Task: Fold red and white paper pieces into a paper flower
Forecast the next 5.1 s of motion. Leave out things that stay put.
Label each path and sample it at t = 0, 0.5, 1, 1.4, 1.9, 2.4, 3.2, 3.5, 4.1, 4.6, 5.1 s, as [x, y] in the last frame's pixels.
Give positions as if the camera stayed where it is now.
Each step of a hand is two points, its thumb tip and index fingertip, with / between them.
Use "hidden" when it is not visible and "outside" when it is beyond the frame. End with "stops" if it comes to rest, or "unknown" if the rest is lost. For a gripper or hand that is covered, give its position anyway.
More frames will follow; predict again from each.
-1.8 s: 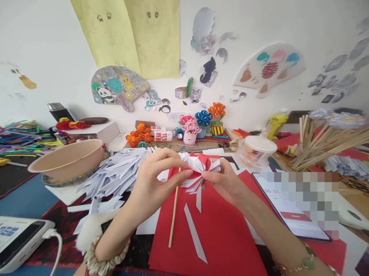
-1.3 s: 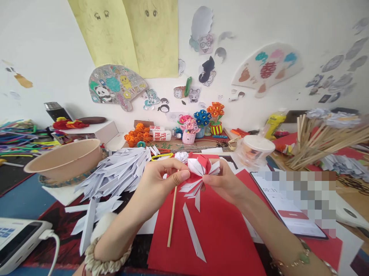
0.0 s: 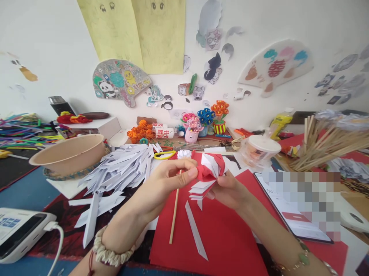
red and white folded paper flower: [208, 172] [202, 168] [205, 176] [206, 172] [204, 170] [205, 170] [203, 167] [200, 169] [202, 169] [203, 170] [202, 172]
left hand: [207, 171]/[194, 185] [200, 175]/[189, 177] [207, 181]/[201, 188] [207, 171]/[201, 182] [200, 177]/[194, 178] [202, 180]/[201, 182] [203, 173]/[200, 175] [201, 174]/[200, 174] [200, 169]/[200, 169] [202, 172]/[199, 171] [199, 172]/[197, 175]
right hand: [216, 181]/[211, 185] [200, 180]/[204, 180] [211, 184]/[206, 184] [210, 183]/[206, 183] [201, 186]/[201, 176] [207, 187]/[204, 175] [206, 175]/[206, 176] [206, 176]/[203, 178] [206, 171]/[203, 175] [205, 170]/[202, 173] [203, 171]/[201, 175]

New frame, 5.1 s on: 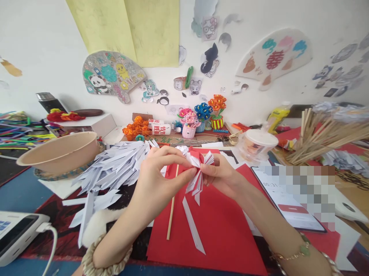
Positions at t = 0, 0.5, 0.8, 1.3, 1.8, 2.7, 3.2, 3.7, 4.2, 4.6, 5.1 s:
red and white folded paper flower: [198, 169] [199, 170] [200, 172] [202, 172] [196, 163] [198, 163] [190, 159] [187, 159] [185, 162] stops
left hand: [195, 168]/[193, 172] [196, 166]/[195, 171] [198, 165]/[197, 172] [198, 162]/[200, 174] [197, 164]/[193, 170] [197, 166]/[197, 166] [187, 160]/[188, 163] [188, 158]/[188, 165] [188, 164]/[183, 169] stops
right hand: [199, 167]/[197, 171] [200, 165]/[199, 171] [203, 164]/[197, 169] [206, 162]/[199, 170] [203, 163]/[199, 167] [204, 152]/[199, 158] [194, 154]/[196, 183] [189, 163]/[186, 175] [187, 166]/[186, 161] [188, 166]/[186, 162] [191, 167]/[188, 165]

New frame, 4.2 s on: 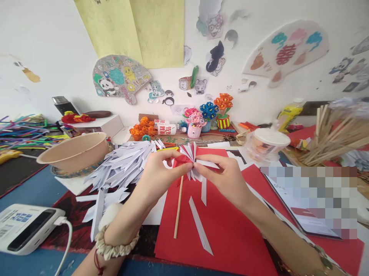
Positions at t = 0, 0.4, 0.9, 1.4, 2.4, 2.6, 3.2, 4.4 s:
red and white folded paper flower: [191, 161] [192, 161] [192, 163] [192, 161] [193, 161] [194, 160] [196, 160] [199, 161]
left hand: [194, 163]/[189, 168] [195, 162]/[189, 165] [193, 163]/[188, 166] [195, 164]/[189, 168] [192, 162]/[189, 169] [188, 160]/[191, 165] [186, 154]/[190, 162] [196, 166]/[196, 157]
right hand: [193, 165]/[192, 160] [194, 165]/[193, 161] [198, 166]/[195, 164] [197, 166]/[195, 161] [197, 166]/[195, 163] [199, 166]/[196, 162] [197, 165]/[195, 162] [202, 164]/[201, 174]

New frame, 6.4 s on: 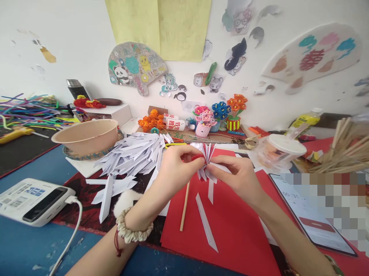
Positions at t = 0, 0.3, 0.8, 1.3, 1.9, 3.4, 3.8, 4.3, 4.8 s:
red and white folded paper flower: [206, 162] [206, 160] [208, 160] [211, 160] [208, 160] [210, 158] [210, 158] [209, 159] [214, 155]
left hand: [203, 161]/[206, 164] [203, 160]/[205, 163] [208, 159]/[206, 163] [209, 161]/[208, 164] [209, 159]/[207, 159] [213, 159]/[204, 162] [216, 158]/[204, 160] [211, 160]/[203, 162] [214, 154]/[210, 159]
right hand: [207, 168]/[205, 166] [208, 166]/[206, 166] [207, 161]/[207, 167] [211, 160]/[210, 174] [211, 160]/[209, 160] [211, 162]/[209, 162] [210, 161]/[207, 157] [214, 163]/[207, 161] [214, 157]/[214, 166]

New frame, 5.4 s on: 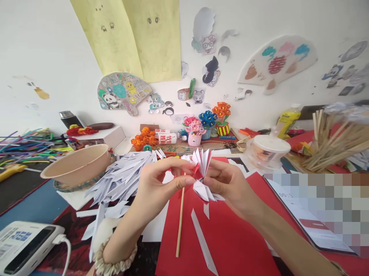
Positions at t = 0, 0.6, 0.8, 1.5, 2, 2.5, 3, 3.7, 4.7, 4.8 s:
red and white folded paper flower: [201, 175] [203, 183] [200, 169] [196, 175] [198, 177] [201, 172] [200, 175] [200, 175] [200, 172] [201, 171]
left hand: [196, 178]/[194, 173] [199, 175]/[200, 170] [191, 165]/[190, 170] [195, 168]/[194, 179] [196, 168]/[195, 178] [201, 171]/[198, 175] [200, 176]/[201, 178] [199, 172]/[199, 178] [202, 174]/[200, 180] [201, 174]/[197, 181]
right hand: [201, 180]/[195, 171] [204, 191]/[183, 165] [212, 157]/[193, 163] [206, 168]/[202, 180] [208, 167]/[205, 177] [205, 171]/[207, 181] [203, 173]/[206, 185] [202, 173]/[206, 184] [201, 172]/[205, 182] [204, 173]/[204, 180]

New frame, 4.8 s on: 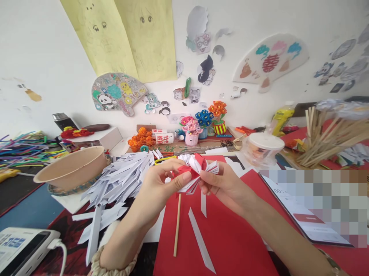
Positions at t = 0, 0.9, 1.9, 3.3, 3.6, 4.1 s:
red and white folded paper flower: [196, 170] [191, 168] [193, 183] [194, 171] stops
left hand: [196, 173]/[193, 181] [187, 158]/[185, 174] [193, 175]/[183, 188] [190, 170]/[185, 173] [192, 170]/[187, 175] [191, 172]/[188, 179]
right hand: [199, 173]/[200, 179] [193, 183]/[192, 173] [192, 196]/[193, 184] [196, 170]/[197, 172] stops

